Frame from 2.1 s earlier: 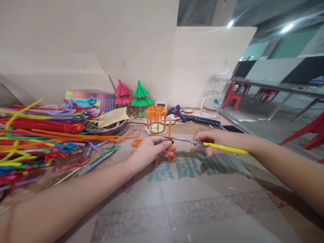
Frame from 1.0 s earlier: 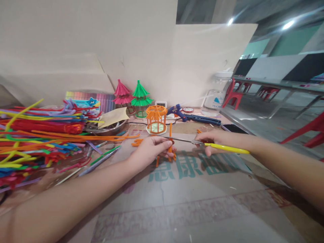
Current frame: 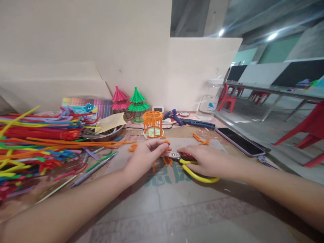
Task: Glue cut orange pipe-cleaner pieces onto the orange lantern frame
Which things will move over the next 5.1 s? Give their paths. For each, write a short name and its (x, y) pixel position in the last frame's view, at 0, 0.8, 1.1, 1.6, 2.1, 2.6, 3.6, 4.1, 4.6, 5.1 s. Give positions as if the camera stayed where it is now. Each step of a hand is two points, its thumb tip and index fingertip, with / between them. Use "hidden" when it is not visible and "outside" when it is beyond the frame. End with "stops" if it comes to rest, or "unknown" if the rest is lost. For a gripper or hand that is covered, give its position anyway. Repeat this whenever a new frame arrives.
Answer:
orange pipe-cleaner length: hidden (165, 141) (165, 141) (165, 141) (188, 114) (199, 108) (168, 142) stops
short orange pipe-cleaner piece: (167, 142) (171, 150) (171, 149) (173, 151) (175, 145) hidden hidden hidden hidden hidden
short orange pipe-cleaner piece: hidden (190, 142) (196, 135) hidden hidden hidden hidden hidden hidden hidden
left hand: (170, 145)/(170, 149) (173, 153)/(173, 156) (173, 152)/(173, 154) (174, 156)/(173, 159) (175, 149)/(174, 151) (192, 136)/(191, 138) (172, 142)/(170, 144) stops
right hand: (186, 164)/(177, 154) (189, 136)/(191, 141) (196, 132)/(199, 135) (164, 138)/(165, 136) (190, 122)/(191, 123) (195, 115)/(197, 114) (167, 148)/(173, 147) (168, 146)/(170, 150) (168, 148)/(171, 152) (167, 150)/(170, 153)

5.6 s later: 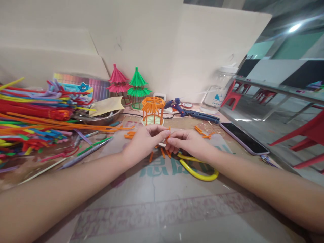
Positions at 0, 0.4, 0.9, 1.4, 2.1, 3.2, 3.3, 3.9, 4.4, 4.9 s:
left hand: (172, 133)/(170, 136) (171, 134)/(170, 140) (170, 132)/(169, 137) (172, 133)/(171, 137) (173, 133)/(171, 138) (173, 133)/(172, 139) (172, 132)/(172, 138) (174, 136)/(173, 142) (171, 132)/(170, 136) (171, 131)/(171, 137)
right hand: (166, 141)/(167, 148) (167, 138)/(168, 148) (167, 138)/(167, 143) (167, 138)/(169, 144) (168, 148)/(174, 143) (166, 148)/(175, 141) (167, 144)/(173, 144) (167, 142)/(171, 150) (170, 134)/(173, 145) (170, 142)/(176, 136)

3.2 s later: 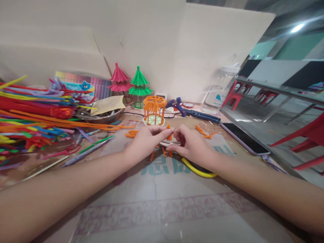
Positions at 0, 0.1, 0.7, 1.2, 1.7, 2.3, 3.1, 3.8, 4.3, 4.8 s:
red and yellow scissors: (188, 163) (188, 163) (188, 163) (188, 163) (188, 163) (188, 163) (188, 163) (188, 153) (210, 129) (212, 140)
right hand: (167, 147)/(176, 141) (168, 143)/(174, 144) (169, 141)/(172, 149) (172, 133)/(174, 144) (171, 141)/(177, 136) (170, 144)/(175, 142) (169, 147)/(175, 143) (197, 160)/(179, 144) (204, 142)/(195, 130) (204, 151)/(196, 137)

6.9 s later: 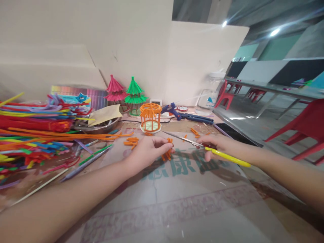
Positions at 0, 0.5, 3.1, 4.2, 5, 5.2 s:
red and yellow scissors: (204, 151) (205, 156) (199, 160) stops
blue hot glue gun: (171, 109) (171, 109) (171, 109) (171, 109) (188, 102) (197, 121)
left hand: (173, 145)/(172, 152) (171, 142)/(170, 145) unknown

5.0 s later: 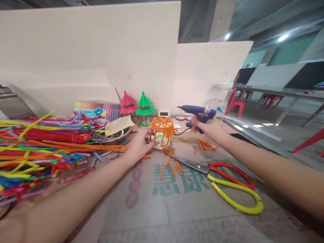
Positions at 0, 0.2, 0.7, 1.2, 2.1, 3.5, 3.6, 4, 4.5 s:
blue hot glue gun: (198, 113) (209, 133) (202, 142) (198, 143) (197, 143) (196, 145) stops
right hand: (191, 120)/(191, 125) (196, 137)/(194, 135) (193, 147)/(194, 149) (190, 148)/(193, 147) (189, 150)/(191, 148) unknown

